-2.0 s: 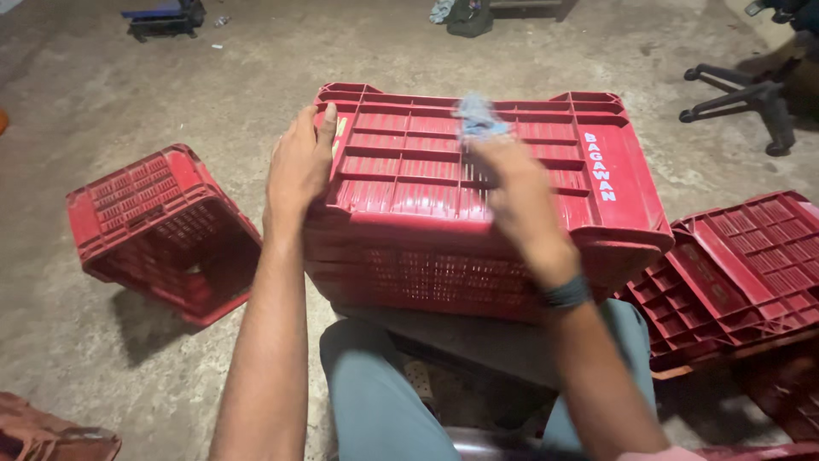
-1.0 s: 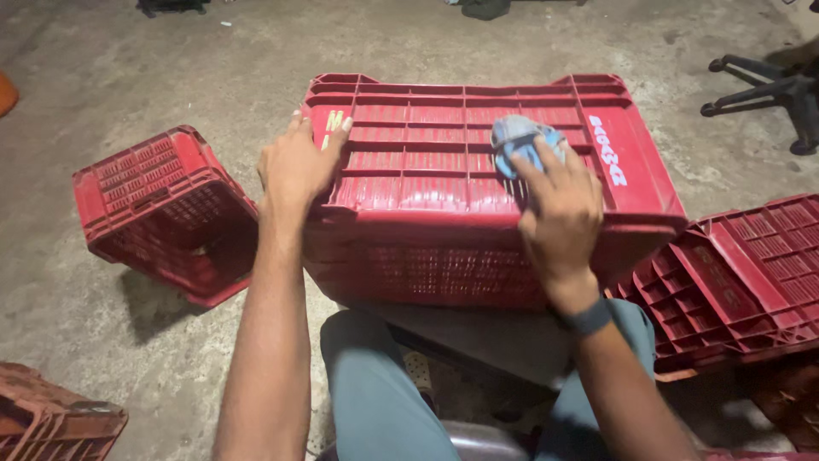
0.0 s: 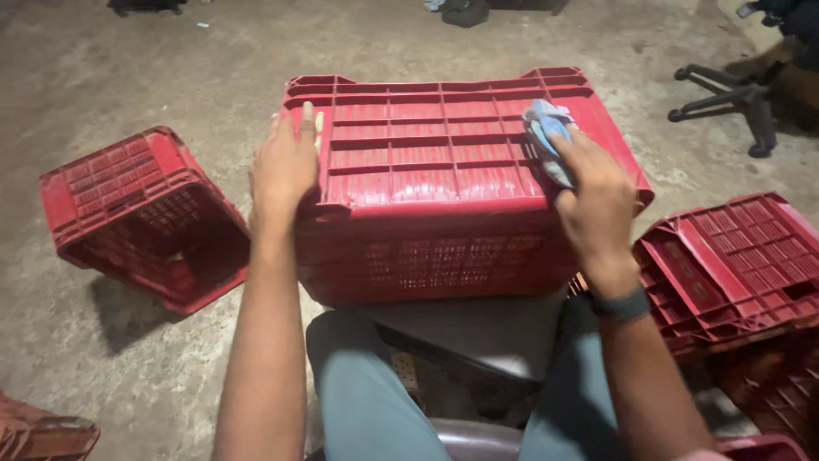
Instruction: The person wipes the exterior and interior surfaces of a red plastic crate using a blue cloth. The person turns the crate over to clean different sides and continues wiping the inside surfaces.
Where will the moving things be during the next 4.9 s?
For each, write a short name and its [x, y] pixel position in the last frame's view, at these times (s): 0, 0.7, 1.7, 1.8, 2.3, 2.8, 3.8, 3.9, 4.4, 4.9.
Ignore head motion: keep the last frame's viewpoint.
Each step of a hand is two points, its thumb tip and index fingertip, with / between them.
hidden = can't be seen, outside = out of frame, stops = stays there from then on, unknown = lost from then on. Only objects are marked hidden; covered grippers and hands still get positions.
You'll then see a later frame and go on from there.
red plastic crate: [458, 190] [457, 194] [454, 190] [453, 189] [444, 181] [474, 164] [534, 136] [542, 141] [547, 131] [531, 120]
blue cloth: [548, 138] [324, 96] [546, 114] [586, 142] [642, 135] [614, 62] outside outside [464, 109] [433, 84]
left hand: [305, 113]/[283, 111] [278, 108]/[286, 118] [278, 102]/[294, 124] [275, 102]/[292, 124] [239, 215]/[259, 200] [316, 238]/[288, 221] [481, 222]/[485, 219] [479, 219]/[470, 207] [456, 203]/[474, 189] [462, 209]/[465, 202]
right hand: [566, 179]/[552, 138] [307, 144]/[282, 120] [606, 143]/[557, 115] [651, 172]/[602, 133] [674, 148]/[666, 138] [645, 101]/[619, 109] outside [488, 16]/outside [448, 181]/[436, 164] [485, 93]/[470, 63]

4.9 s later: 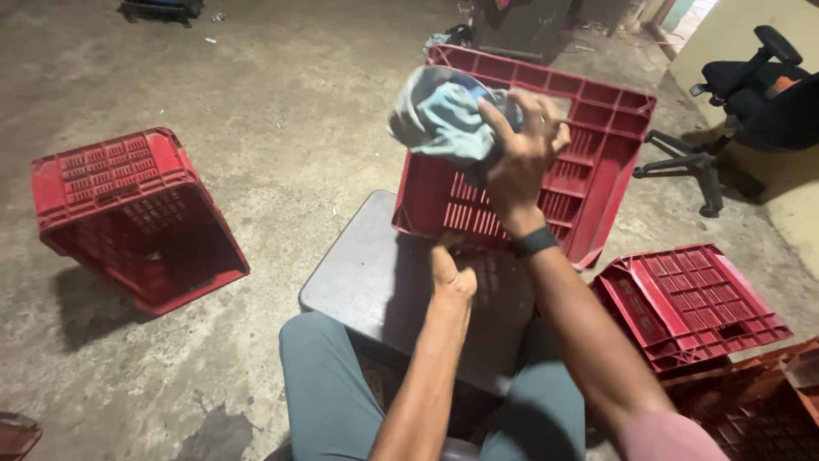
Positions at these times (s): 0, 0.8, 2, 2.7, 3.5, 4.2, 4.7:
red plastic crate: [525, 160] [523, 154] [499, 175] [479, 183] [480, 181] [458, 171] [444, 175]
blue cloth: [448, 118] [410, 130] [462, 131] [476, 143] [506, 177] [506, 244] [512, 248]
left hand: [457, 233]/[461, 227] [465, 238]/[476, 239] [434, 255]/[432, 243] [418, 257]/[418, 245] [418, 251]/[418, 243] [400, 251]/[401, 243] [402, 253]/[402, 237]
right hand: [491, 131]/[481, 105] [458, 138]/[446, 127] [510, 167]/[505, 138] [513, 147]/[514, 134] [540, 170]/[535, 161] [537, 242]/[534, 230] [523, 264]/[528, 252]

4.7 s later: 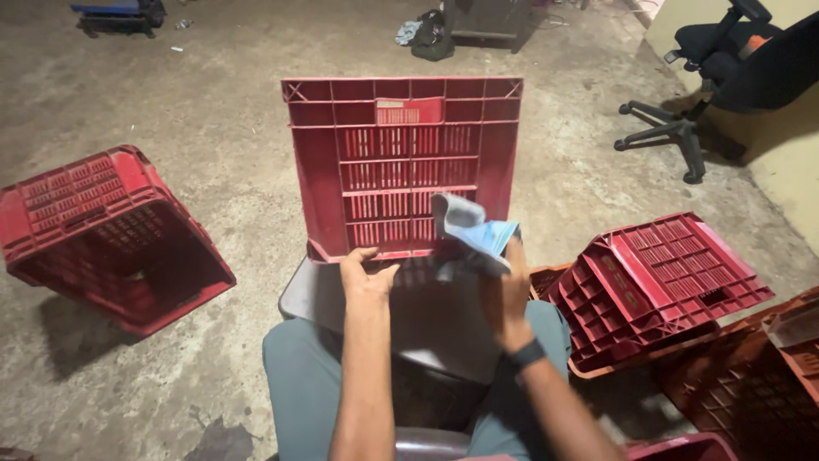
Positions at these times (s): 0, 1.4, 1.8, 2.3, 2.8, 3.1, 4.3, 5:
red plastic crate: [407, 166] [452, 176] [456, 178] [459, 176] [463, 178] [459, 176] [445, 184] [450, 180]
blue cloth: [473, 236] [510, 171] [430, 181] [423, 210] [389, 202] [382, 205] [531, 127] [483, 244]
left hand: [371, 248]/[371, 233] [401, 262]/[400, 257] [401, 265]/[411, 256] [391, 247]/[410, 257] [391, 262]/[392, 245] [387, 259]/[393, 247] [389, 264]/[391, 259] [388, 265]/[387, 254]
right hand: [485, 251]/[490, 239] [524, 149]/[531, 141] [398, 200]/[398, 186] [411, 216]/[409, 203] [359, 225]/[346, 211] [367, 222]/[350, 214] [522, 139]/[530, 136] [500, 245]/[501, 235]

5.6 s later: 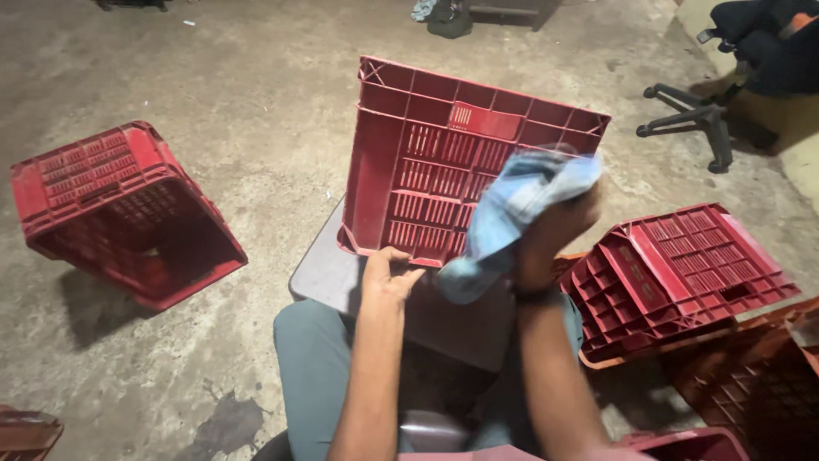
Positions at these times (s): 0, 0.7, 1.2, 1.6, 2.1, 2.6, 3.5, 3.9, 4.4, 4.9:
blue cloth: [518, 211] [470, 216] [552, 149] [521, 227] [491, 159] [435, 178] [400, 240] [406, 201] [376, 175] [398, 137]
left hand: [403, 253]/[406, 239] [404, 250]/[405, 234] [398, 240]/[400, 236] [405, 240]/[407, 232] [408, 245]/[408, 236] [410, 239]/[413, 234] [396, 237]/[399, 231] [408, 244]/[405, 241] [403, 245]/[408, 240] [405, 251]/[408, 243]
right hand: [538, 182]/[547, 171] [476, 241]/[465, 224] [571, 163]/[571, 152] [535, 243]/[536, 232] [486, 189]/[493, 182] [454, 189]/[452, 178] [424, 269]/[413, 244] [442, 167]/[428, 149] [372, 228]/[381, 211] [405, 129]/[401, 114]

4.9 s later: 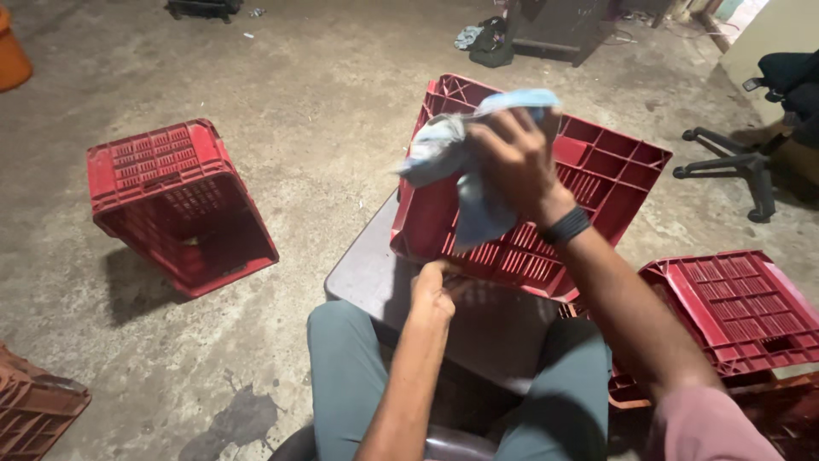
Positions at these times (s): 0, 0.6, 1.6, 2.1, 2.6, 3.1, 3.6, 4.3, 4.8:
blue cloth: [467, 154] [620, 214] [640, 198] [486, 162] [602, 224] [608, 241] [555, 316] [482, 216] [516, 222]
left hand: [450, 265]/[453, 258] [460, 282]/[460, 277] [459, 280]/[459, 274] [452, 275]/[457, 268] [448, 276]/[450, 269] [450, 276]/[450, 270] [450, 281]/[450, 277] [444, 272]/[452, 267] [454, 275]/[453, 272]
right hand: [475, 146]/[474, 132] [619, 162]/[631, 149] [654, 173]/[669, 167] [490, 152]/[487, 134] [611, 228]/[626, 215] [618, 236]/[636, 223] [572, 310]/[588, 302] [456, 236]/[451, 215] [556, 194]/[554, 182]

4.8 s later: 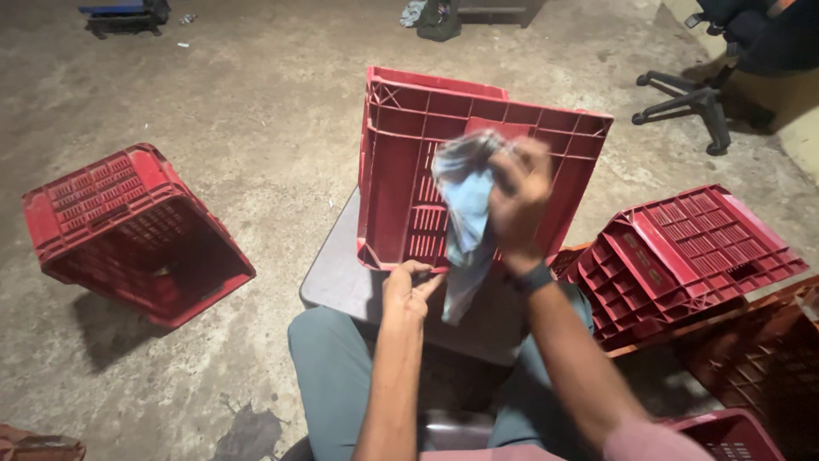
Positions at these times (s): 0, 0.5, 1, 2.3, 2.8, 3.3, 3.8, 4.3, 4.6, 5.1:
blue cloth: [468, 205] [428, 180] [383, 153] [455, 230] [488, 201] [541, 136] [521, 248] [437, 161] [449, 261] [626, 141]
left hand: [423, 264]/[423, 261] [417, 254]/[420, 246] [426, 258]/[427, 246] [417, 252]/[420, 248] [414, 259]/[416, 254] [418, 251]/[417, 243] [421, 254]/[420, 242] [427, 255]/[429, 247] [419, 253]/[424, 248] [427, 283]/[426, 278]
right hand: [502, 171]/[498, 160] [443, 212]/[442, 201] [428, 152]/[409, 122] [478, 250]/[477, 242] [499, 221]/[496, 217] [566, 125]/[572, 123] [540, 271]/[544, 261] [451, 163]/[444, 148] [457, 291]/[451, 275] [663, 160]/[658, 152]

